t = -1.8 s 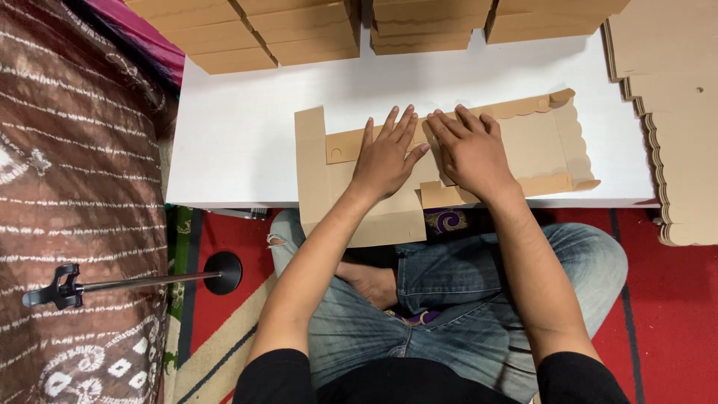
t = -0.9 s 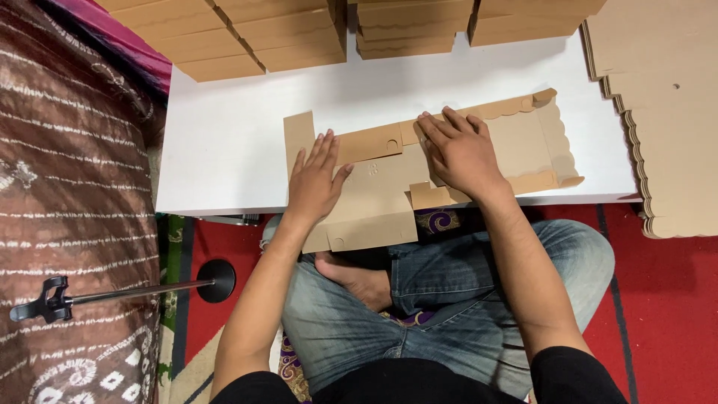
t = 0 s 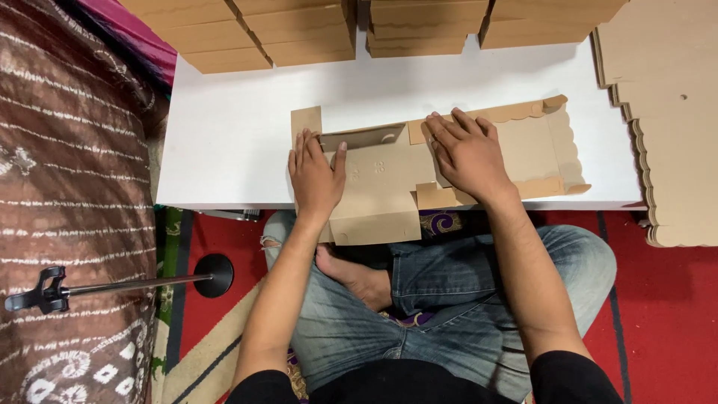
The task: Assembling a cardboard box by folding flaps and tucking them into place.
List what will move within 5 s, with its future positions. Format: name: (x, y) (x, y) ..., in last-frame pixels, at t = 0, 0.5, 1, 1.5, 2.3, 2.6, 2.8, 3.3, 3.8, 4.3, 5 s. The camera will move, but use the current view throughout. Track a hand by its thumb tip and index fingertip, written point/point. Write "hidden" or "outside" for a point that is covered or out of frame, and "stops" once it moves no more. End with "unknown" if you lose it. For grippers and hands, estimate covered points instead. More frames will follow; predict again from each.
flat brown cardboard box blank: (431, 166) (430, 166) (448, 168) (468, 169) (469, 167) stops
left hand: (344, 147)/(317, 135) (348, 147)/(326, 142) (359, 149)/(349, 134) (372, 150)/(371, 122) (368, 111)/(355, 93) (374, 99)/(352, 95) (374, 99)/(357, 100) (355, 91)/(349, 95) (359, 92)/(350, 96) (359, 89)/(352, 106) (359, 93)/(352, 113)
right hand: (436, 144)/(429, 121) (436, 146)/(430, 122) (457, 151)/(450, 128) (476, 143)/(471, 116) (379, 148)/(378, 127) stops

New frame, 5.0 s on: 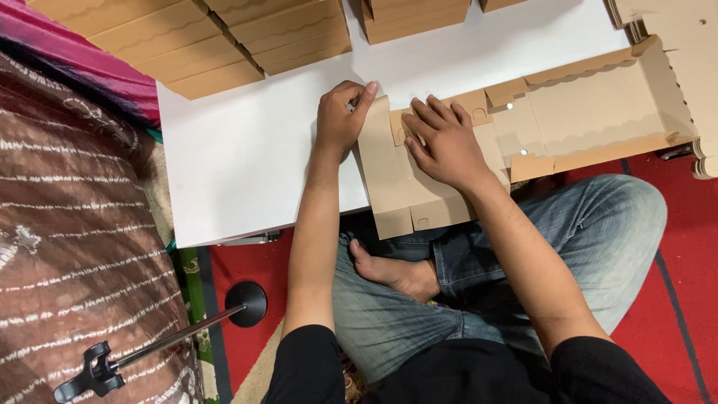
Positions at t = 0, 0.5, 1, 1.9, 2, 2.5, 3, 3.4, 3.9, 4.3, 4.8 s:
left hand: (376, 86)/(369, 109) (376, 85)/(377, 105) (360, 78)/(379, 84) (386, 122)/(371, 93) (381, 124)/(368, 96) (364, 129)/(353, 102) (383, 116)/(361, 101) (400, 110)/(369, 82) (394, 101)/(368, 71) stops
right hand: (408, 141)/(403, 120) (407, 141)/(404, 122) (408, 141)/(405, 122) (408, 142)/(405, 122) (407, 141)/(405, 122) (408, 141)/(405, 122) (409, 139)/(405, 120) (410, 140)/(403, 115) (407, 140)/(407, 111) (422, 128)/(432, 95) (424, 126)/(449, 80)

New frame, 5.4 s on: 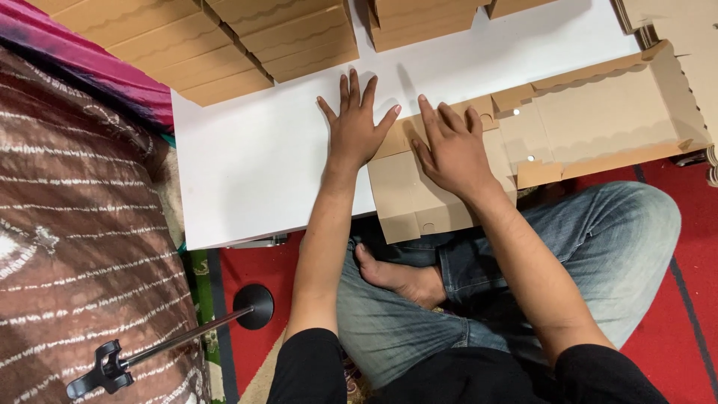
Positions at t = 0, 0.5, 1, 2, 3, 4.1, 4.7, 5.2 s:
right hand: (415, 140)/(424, 98) (421, 136)/(432, 90) (431, 129)/(455, 87) (429, 131)/(437, 93) (423, 135)/(429, 95) (422, 135)/(428, 93) (428, 131)/(443, 87) (422, 137)/(420, 100)

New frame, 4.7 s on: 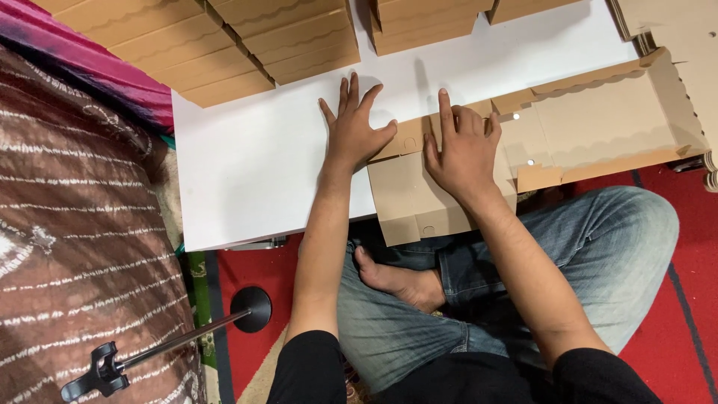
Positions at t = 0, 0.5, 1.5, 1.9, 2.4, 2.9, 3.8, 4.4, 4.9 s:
left hand: (392, 122)/(381, 87) (402, 122)/(381, 86) (390, 123)/(387, 92) (386, 124)/(387, 92) (403, 120)/(386, 89) (394, 122)/(388, 91) (406, 120)/(386, 90) stops
right hand: (429, 135)/(444, 91) (423, 141)/(421, 104) (426, 137)/(437, 97) (428, 137)/(441, 94) (417, 145)/(408, 113) (422, 138)/(432, 97) (425, 137)/(434, 98) (414, 148)/(410, 109) (406, 152)/(409, 109)

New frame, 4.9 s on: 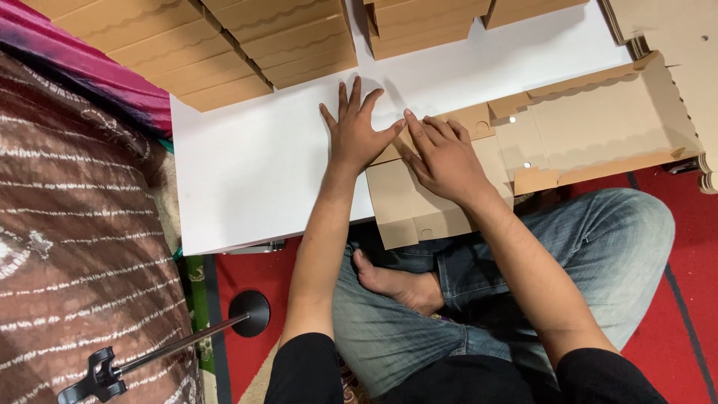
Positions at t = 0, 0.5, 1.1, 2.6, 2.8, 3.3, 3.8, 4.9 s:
left hand: (403, 124)/(382, 92) (396, 128)/(378, 96) (376, 134)/(373, 99) (404, 123)/(376, 91) stops
right hand: (405, 155)/(407, 112) (406, 155)/(408, 113) (406, 156)/(405, 119) (409, 157)/(404, 126) (408, 156)/(404, 125) (413, 148)/(415, 118) (423, 140)/(437, 101) (403, 159)/(402, 115)

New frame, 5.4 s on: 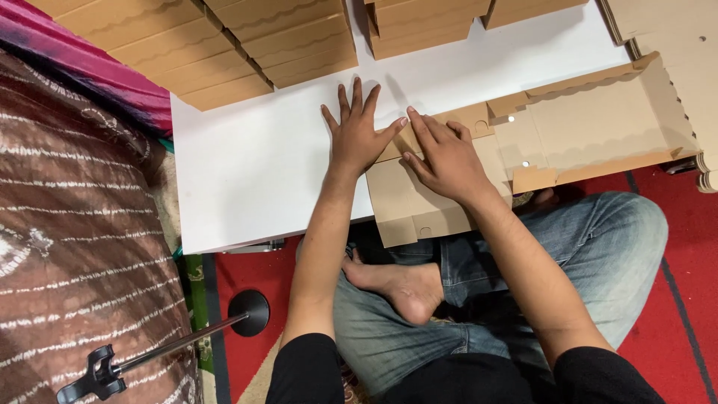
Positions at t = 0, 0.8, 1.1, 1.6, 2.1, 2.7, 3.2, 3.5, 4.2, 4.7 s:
right hand: (404, 154)/(409, 107) (421, 145)/(433, 104) (423, 143)/(440, 99) (409, 160)/(409, 116) (422, 150)/(428, 110) (435, 164)/(437, 131) (435, 159)/(435, 134) (435, 161)/(434, 136) stops

